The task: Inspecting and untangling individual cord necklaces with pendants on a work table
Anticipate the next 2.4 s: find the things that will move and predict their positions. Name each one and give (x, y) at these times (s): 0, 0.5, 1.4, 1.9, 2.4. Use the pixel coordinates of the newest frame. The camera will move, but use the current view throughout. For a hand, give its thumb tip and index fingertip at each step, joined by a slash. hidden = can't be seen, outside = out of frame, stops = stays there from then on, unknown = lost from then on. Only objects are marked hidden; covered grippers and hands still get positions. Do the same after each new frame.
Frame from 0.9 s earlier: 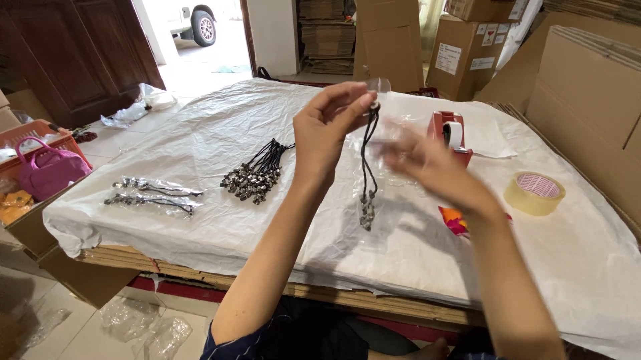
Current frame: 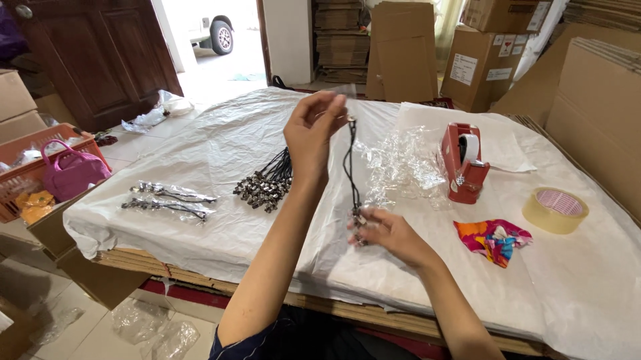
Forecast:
black cord necklace in clear plastic sleeve: (352, 175) (347, 197) (368, 227) (379, 230) (380, 232)
left hand: (342, 97)/(333, 94) (271, 173)/(269, 177) (325, 232)/(311, 223) (340, 242)/(325, 235) (337, 242)/(325, 233)
right hand: (353, 237)/(350, 215) (415, 207)/(418, 200) (431, 209)/(429, 208) (437, 207)/(430, 204) (442, 200)/(435, 204)

